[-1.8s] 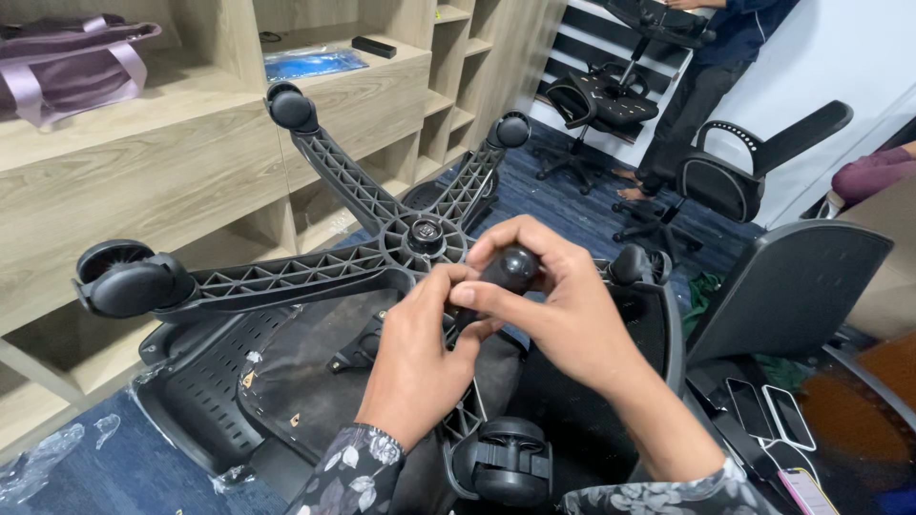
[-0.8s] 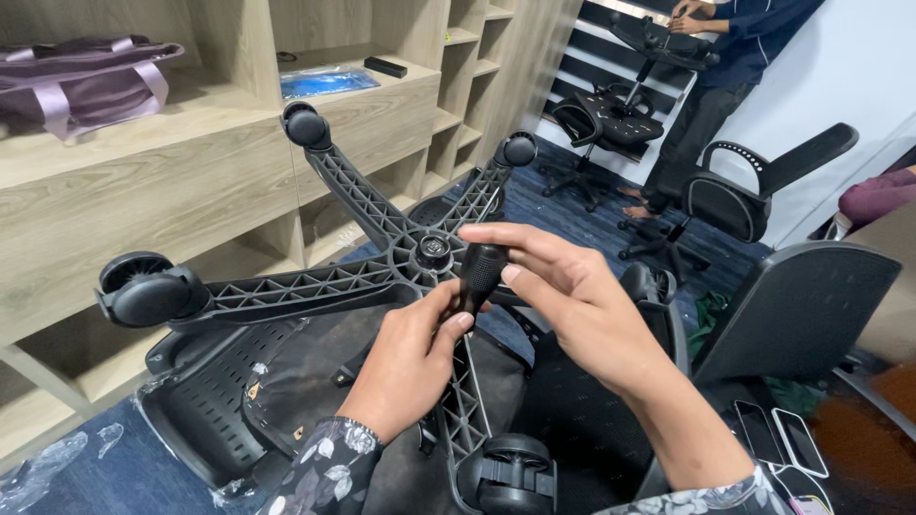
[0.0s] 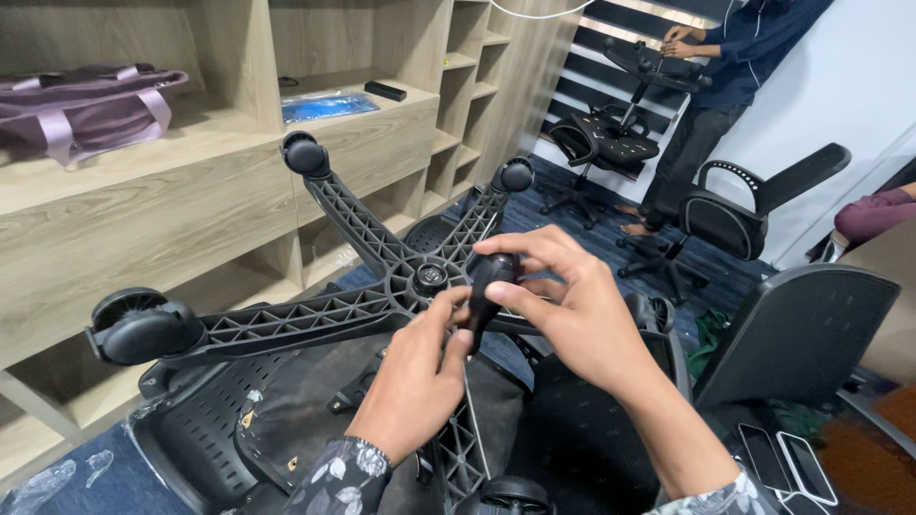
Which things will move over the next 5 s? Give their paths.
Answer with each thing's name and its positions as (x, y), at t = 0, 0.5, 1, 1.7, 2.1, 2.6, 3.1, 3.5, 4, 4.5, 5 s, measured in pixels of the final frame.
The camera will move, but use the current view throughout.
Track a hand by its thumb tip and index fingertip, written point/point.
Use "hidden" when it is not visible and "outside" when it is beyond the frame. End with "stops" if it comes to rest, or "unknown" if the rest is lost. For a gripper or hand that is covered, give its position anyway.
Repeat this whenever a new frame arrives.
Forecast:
black-handled screwdriver: (484, 296) (501, 307) (499, 313) (484, 322) (476, 336) (473, 334) (476, 325) (506, 336) (502, 325) (505, 317) (516, 336)
left hand: (469, 334)/(468, 291) (475, 341)/(481, 307) (479, 351)/(476, 310) (466, 356)/(467, 307) (477, 368)/(466, 309) (485, 367)/(456, 325) (472, 360)/(475, 315) (503, 380)/(481, 338) (462, 362)/(468, 335) (466, 424)/(427, 398) (465, 421)/(418, 362)
right hand: (496, 295)/(481, 251) (503, 300)/(484, 258) (504, 327)/(483, 266) (508, 344)/(491, 273) (476, 356)/(487, 287) (474, 353)/(478, 289) (485, 338)/(476, 275) (488, 325)/(511, 287) (506, 320)/(516, 266) (529, 324)/(538, 245) (516, 309)/(538, 283)

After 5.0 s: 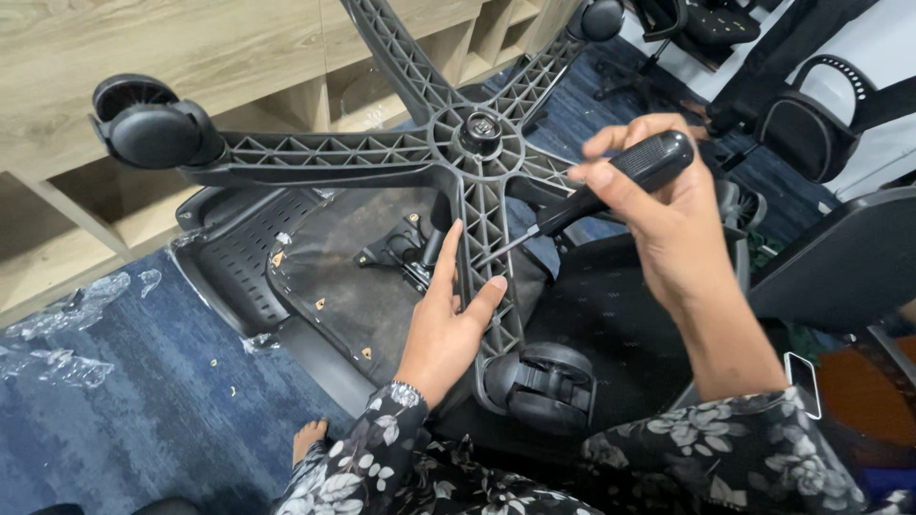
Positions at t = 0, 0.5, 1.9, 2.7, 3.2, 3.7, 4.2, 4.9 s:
black-handled screwdriver: (584, 202) (587, 206) (582, 197) (645, 176) (620, 211) (580, 219) (567, 214) (564, 192)
left hand: (500, 289)/(454, 224) (509, 280)/(489, 209) (498, 283)/(489, 251) (487, 290)/(494, 264) (485, 301)/(495, 276) (550, 289)/(537, 254) (537, 270)/(542, 263) (537, 247)/(552, 233)
right hand: (594, 167)/(626, 139) (595, 168)/(635, 157) (590, 171)/(625, 146) (692, 143)/(724, 77) (654, 174)/(669, 110) (587, 197)/(616, 124) (625, 164)/(615, 81) (597, 142)/(600, 83)

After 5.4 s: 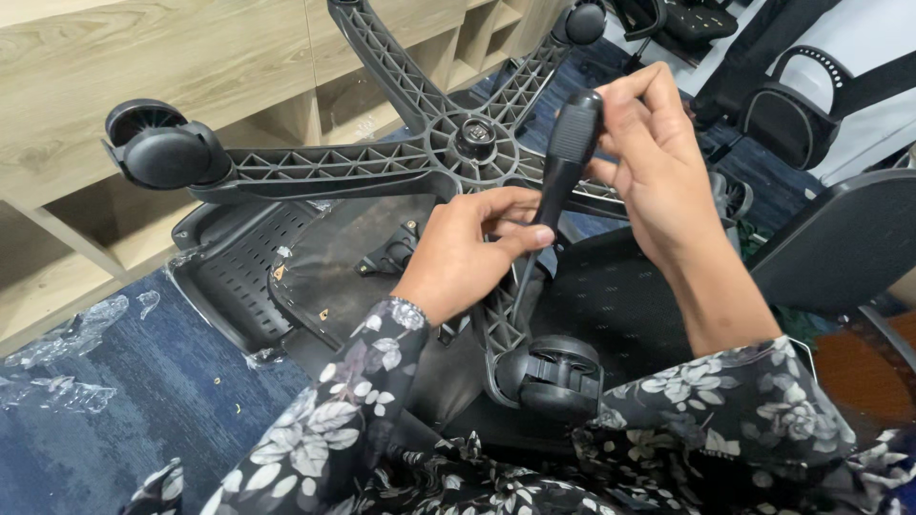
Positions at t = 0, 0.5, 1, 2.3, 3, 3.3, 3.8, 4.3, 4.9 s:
black-handled screwdriver: (558, 186) (563, 185) (569, 201) (577, 209) (577, 211) (585, 216) (584, 206) (590, 197) (592, 185)
left hand: (547, 235)/(549, 199) (558, 237)/(558, 220) (547, 250)/(548, 208) (561, 270)/(550, 226) (562, 275)/(558, 224) (545, 276)/(558, 232) (572, 260)/(556, 213) (589, 266)/(571, 176) (597, 263)/(566, 165)
right hand: (618, 93)/(615, 103) (577, 131)/(597, 92) (589, 186)/(598, 107) (592, 206)/(639, 133) (584, 218)/(619, 135) (616, 230)/(598, 118) (582, 228)/(573, 115) (574, 207)/(601, 145) (589, 181)/(605, 121)

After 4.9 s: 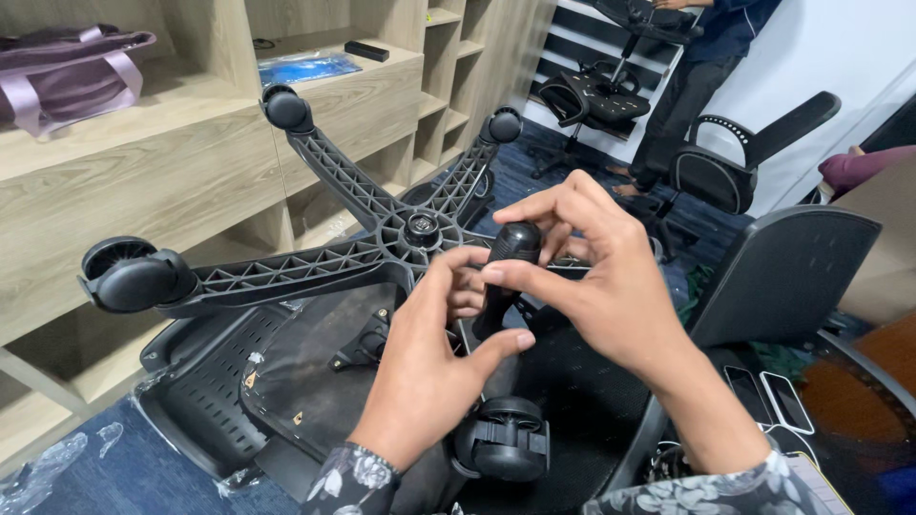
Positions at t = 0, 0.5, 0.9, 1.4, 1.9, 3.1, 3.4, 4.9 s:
black-handled screwdriver: (505, 272) (512, 287) (498, 284) (509, 293) (512, 273) (530, 308) (531, 301) (509, 295)
left hand: (524, 337)/(484, 257) (503, 330)/(501, 284) (537, 353)/(525, 294) (542, 345)/(528, 358) (529, 317)/(504, 282) (565, 337)/(550, 305) (561, 336)/(528, 280) (535, 316)/(514, 320)
right hand: (499, 270)/(503, 222) (513, 264)/(471, 218) (459, 272)/(443, 249) (462, 342)/(428, 333) (456, 253)/(470, 285) (490, 216)/(542, 274) (488, 191)/(508, 251) (460, 227)/(498, 266)

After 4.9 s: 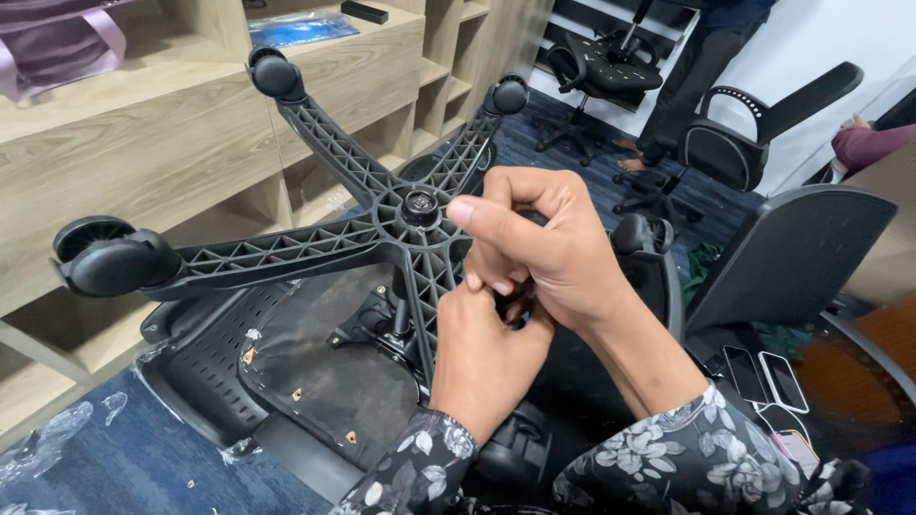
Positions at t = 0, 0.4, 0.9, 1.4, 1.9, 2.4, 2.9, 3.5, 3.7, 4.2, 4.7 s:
black-handled screwdriver: (517, 279) (530, 270) (498, 282) (484, 279) (529, 297) (493, 293) (555, 270) (518, 295) (510, 299) (525, 278) (510, 280)
left hand: (543, 300)/(520, 304) (559, 312)/(534, 289) (528, 319)/(512, 320) (525, 304)/(514, 286) (553, 342)/(539, 306) (521, 315)/(508, 323) (581, 338)/(565, 300) (542, 327)/(514, 305) (526, 318)/(492, 300) (509, 320)/(511, 309) (485, 302)/(520, 307)
right hand: (467, 206)/(506, 250) (476, 269)/(532, 286) (437, 204)/(485, 271) (412, 227)/(456, 273) (458, 263)/(512, 296) (411, 246)/(463, 289) (551, 279)/(569, 283) (532, 170)/(538, 220) (532, 166)/(530, 222) (510, 220)/(521, 257) (568, 240)/(489, 210)

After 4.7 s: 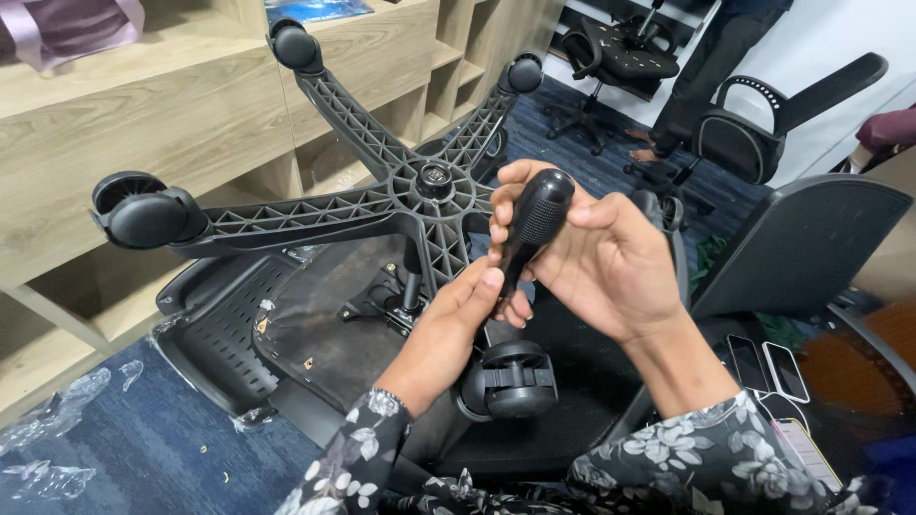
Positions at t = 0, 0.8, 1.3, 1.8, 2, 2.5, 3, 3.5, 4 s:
black-handled screwdriver: (522, 246) (508, 275) (531, 239) (523, 242) (526, 244) (548, 238) (523, 240) (512, 233) (525, 245)
left hand: (496, 269)/(530, 277) (471, 261)/(500, 269) (502, 271)/(511, 265) (492, 260)/(533, 278) (479, 252)/(518, 265) (539, 277)/(533, 249) (535, 273)/(505, 246) (500, 262)/(516, 248) (483, 266)/(493, 264)
right hand: (582, 202)/(505, 173) (559, 228)/(481, 190) (509, 226)/(560, 187) (559, 214)/(548, 143) (530, 228)/(562, 160) (545, 219)/(591, 151) (516, 228)/(536, 168) (532, 233)/(517, 193) (506, 245)/(533, 203)

